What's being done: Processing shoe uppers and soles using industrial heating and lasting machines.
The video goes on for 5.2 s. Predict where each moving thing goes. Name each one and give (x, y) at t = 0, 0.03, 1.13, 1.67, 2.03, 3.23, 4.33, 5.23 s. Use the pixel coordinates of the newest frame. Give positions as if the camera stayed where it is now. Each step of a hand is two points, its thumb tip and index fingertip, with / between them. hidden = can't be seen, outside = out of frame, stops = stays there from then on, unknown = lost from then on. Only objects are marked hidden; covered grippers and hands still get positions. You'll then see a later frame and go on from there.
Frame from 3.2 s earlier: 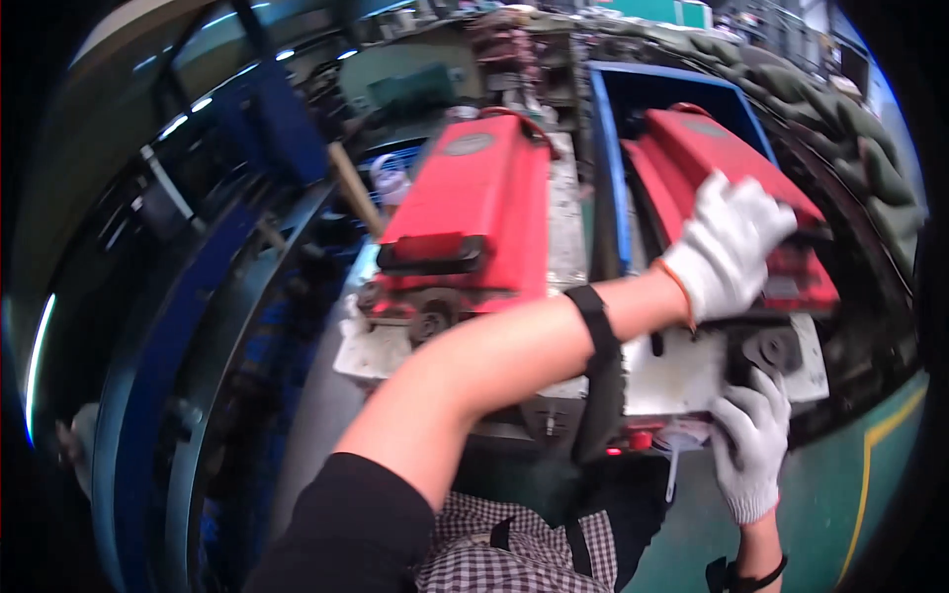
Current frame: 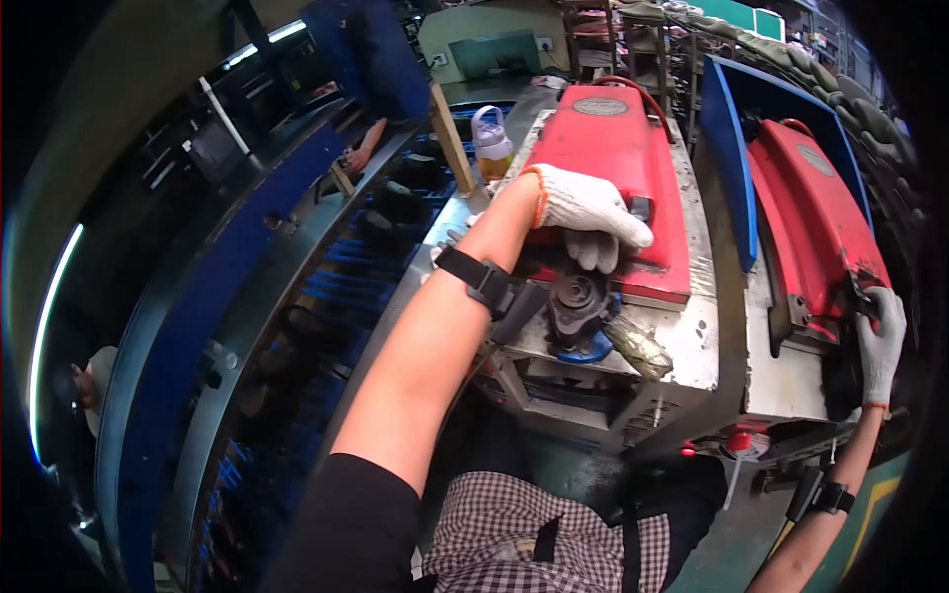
red press lid with black handle: (608, 178) (608, 178) (608, 178) (608, 178) (608, 178) (608, 178) (603, 185) (584, 51)
left hand: (645, 241)/(624, 257) (642, 242)/(619, 256) (650, 244)/(617, 261) (644, 244)/(616, 257) (644, 244)/(611, 259) (644, 244)/(615, 258) (610, 163)/(611, 128) (469, 226)/(501, 223)
right hand: (869, 314)/(873, 297) (868, 311)/(871, 296) (873, 320)/(877, 298) (870, 319)/(875, 299) (872, 320)/(876, 299) (871, 319)/(875, 299) (585, 353)/(568, 321) (612, 132)/(581, 168)

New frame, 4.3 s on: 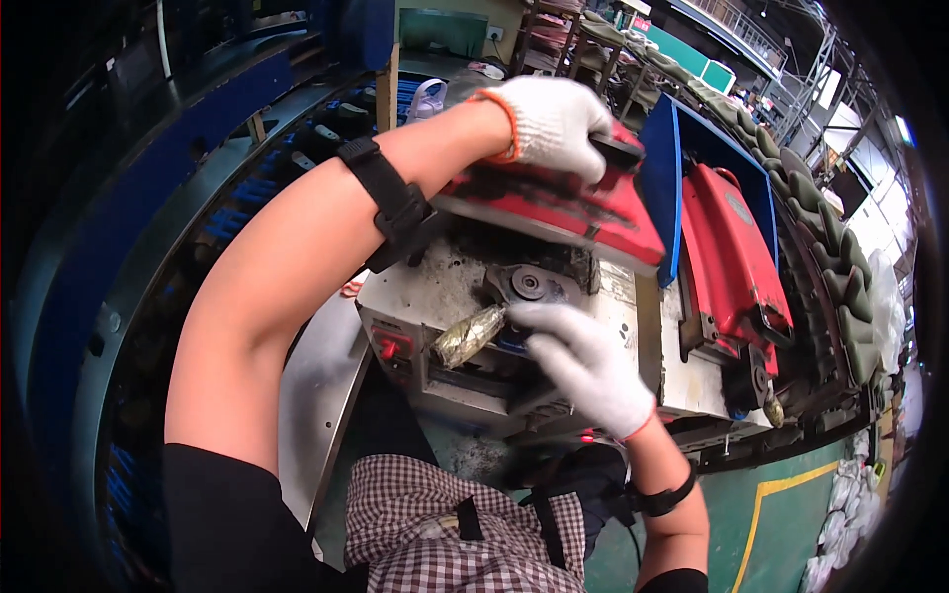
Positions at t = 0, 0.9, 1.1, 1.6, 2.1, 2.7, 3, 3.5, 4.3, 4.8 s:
red press lid with black handle: (556, 185) (590, 65) (590, 65) (590, 65) (590, 65) (590, 65) (590, 65) (590, 65) (613, 82) (565, 177)
black shoe on green last: hidden (537, 181) (408, 204) (261, 185) (281, 189) stops
black shoe on green last: hidden hidden hidden (222, 253) (212, 249) (217, 248) (230, 249) (407, 194) (550, 165) hidden
left hand: (591, 172)/(592, 140) (424, 197)/(447, 200) (364, 191)/(413, 179) (296, 190)/(262, 195) (244, 227)/(214, 246) (248, 231)/(209, 251) (212, 255)/(228, 249) (370, 203)/(415, 191) (654, 26)/(652, 7) (634, 158)/(585, 166)
right hand: (539, 343)/(523, 311) (598, 145)/(556, 168) (480, 179)/(448, 181) (663, 233)/(662, 200) (639, 267)/(638, 242) (638, 246)/(634, 226) (571, 211)/(559, 193) (441, 170)/(422, 175) (513, 183)/(549, 164) (505, 388)/(496, 368)

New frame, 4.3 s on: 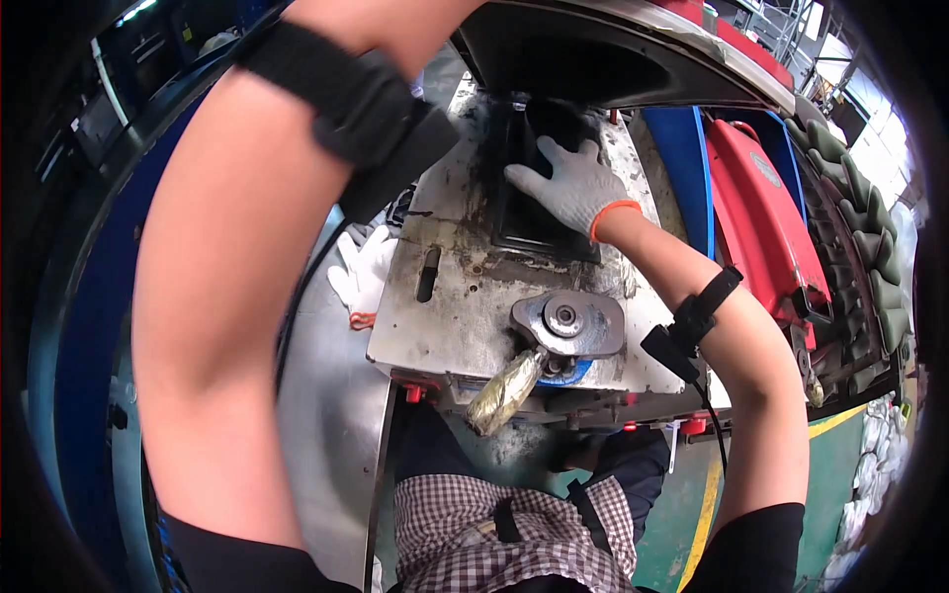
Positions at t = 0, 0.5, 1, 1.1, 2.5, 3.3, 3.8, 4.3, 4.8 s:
red press lid with black handle: (623, 44) (577, 167) (567, 162) (571, 162) (557, 162) stops
red press lid with black handle: (764, 222) (764, 222) (764, 222) (764, 222) (845, 149) (787, 135) stops
cam latch with tape-wrapped lever: (534, 356) (534, 356) (573, 362) (580, 356) (587, 339) stops
black shoe on green last: hidden hidden hidden hidden (729, 210) (578, 257) (270, 271) (259, 244) (283, 242)
left hand: outside (672, 149)/(609, 161) (619, 256)/(574, 245) (613, 251)/(571, 238) (866, 173)/(869, 140) (575, 405)/(555, 298) (256, 276)/(246, 271) (261, 258)/(232, 268) (236, 313)/(230, 309)
right hand: (516, 176)/(552, 144) (542, 420)/(529, 398) (589, 380)/(539, 385) (627, 372)/(571, 369) (738, 260)/(761, 220) (690, 405)/(648, 291) (628, 342)/(623, 306) (624, 332)/(626, 306) (627, 350)/(621, 317)

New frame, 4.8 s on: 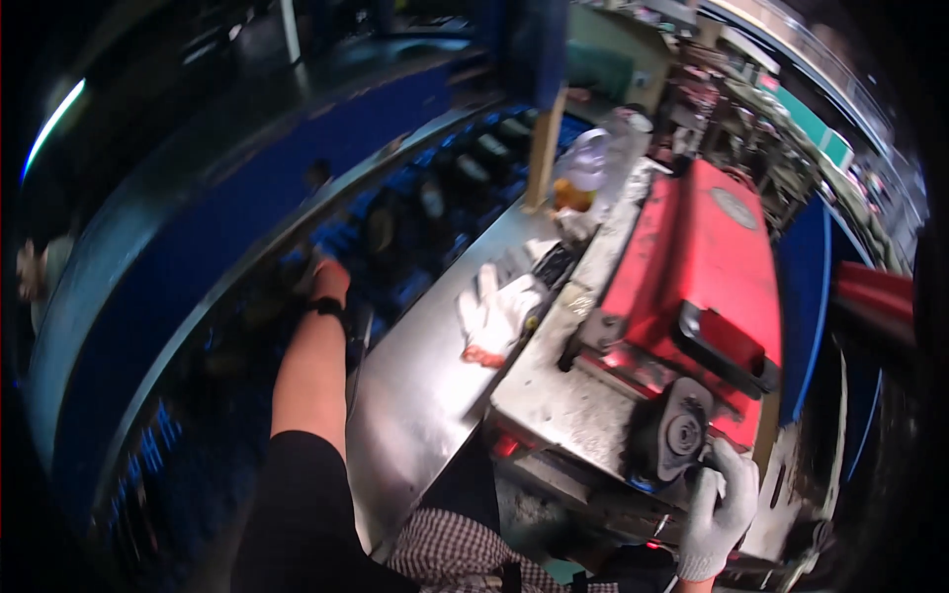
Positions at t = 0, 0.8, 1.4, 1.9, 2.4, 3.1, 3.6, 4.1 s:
red press lid with black handle: (875, 311) (875, 311) hidden hidden (878, 346) (831, 381) (830, 374) (828, 383)
black shoe on green last: (297, 279) (366, 360) (849, 509) (820, 390) (841, 424) hidden hidden hidden
left hand: (307, 279)/(301, 271) (295, 417)/(351, 369) (812, 491)/(804, 430) unknown
right hand: (704, 473)/(711, 443) (684, 487)/(713, 460) (849, 510)/(843, 446) (812, 408)/(828, 372) (827, 440)/(843, 410) unknown

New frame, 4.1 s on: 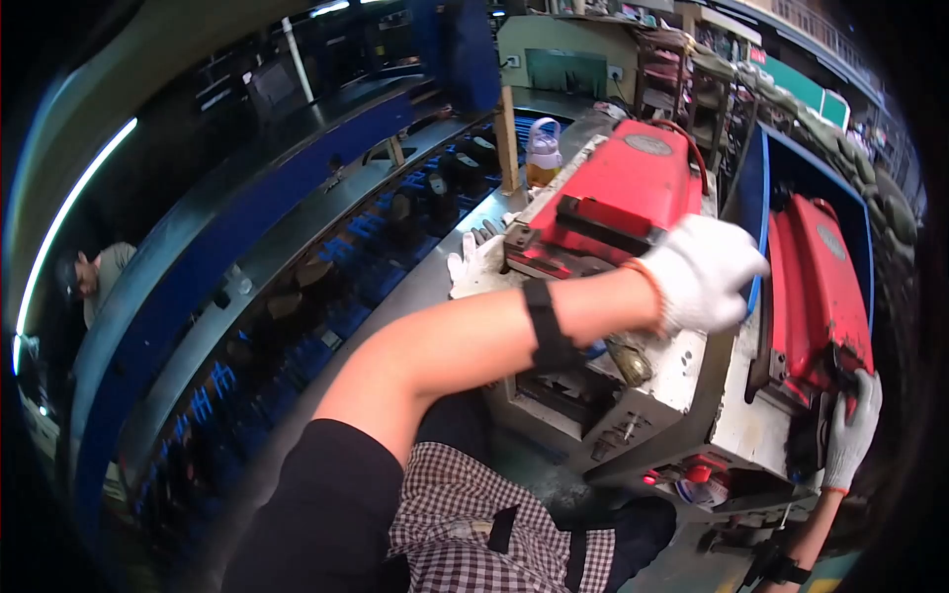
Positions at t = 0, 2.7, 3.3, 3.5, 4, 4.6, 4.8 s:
left hand: (737, 302)/(747, 272) (662, 285)/(637, 271) (664, 286)/(634, 273) (648, 282)/(620, 267) (650, 278)/(621, 264) (645, 274)/(619, 260) (652, 277)/(627, 258)
right hand: (851, 398)/(862, 371) (704, 336)/(713, 292) (628, 328)/(620, 316) (609, 332)/(598, 317) (610, 329)/(599, 316) (610, 329)/(599, 314) (620, 333)/(607, 318)

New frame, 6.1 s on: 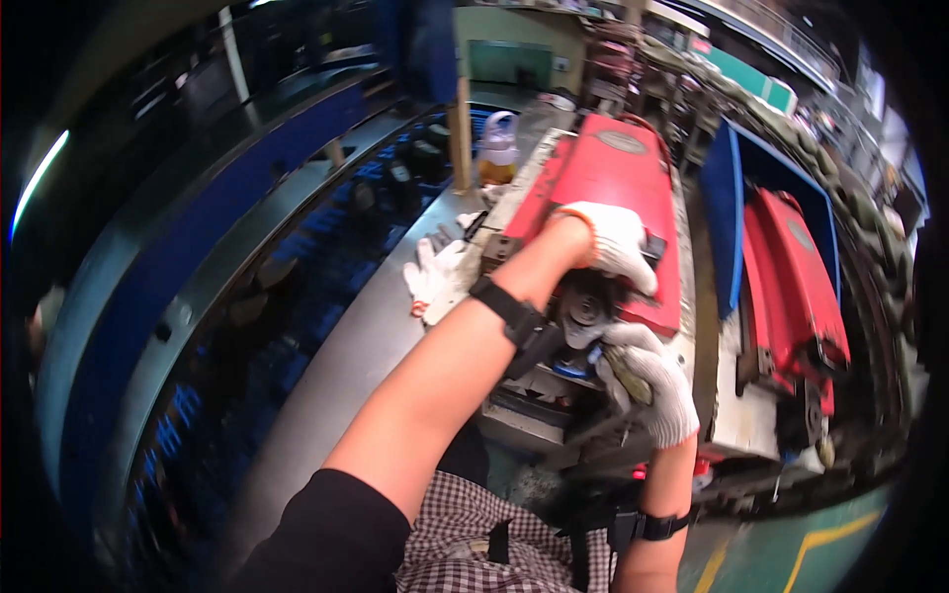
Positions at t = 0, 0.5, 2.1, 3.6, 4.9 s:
red press lid with black handle: (615, 193) (615, 193) (694, 58) (669, 93) (669, 93)
black shoe on green last: hidden hidden hidden (296, 267) (351, 267)
left hand: (647, 293)/(615, 273) (645, 289)/(614, 271) (693, 159)/(694, 84) (344, 249)/(323, 256) (320, 289)/(366, 276)
right hand: (630, 348)/(610, 331) (636, 340)/(617, 328) (616, 215)/(615, 197) (676, 333)/(692, 316) (603, 293)/(588, 262)

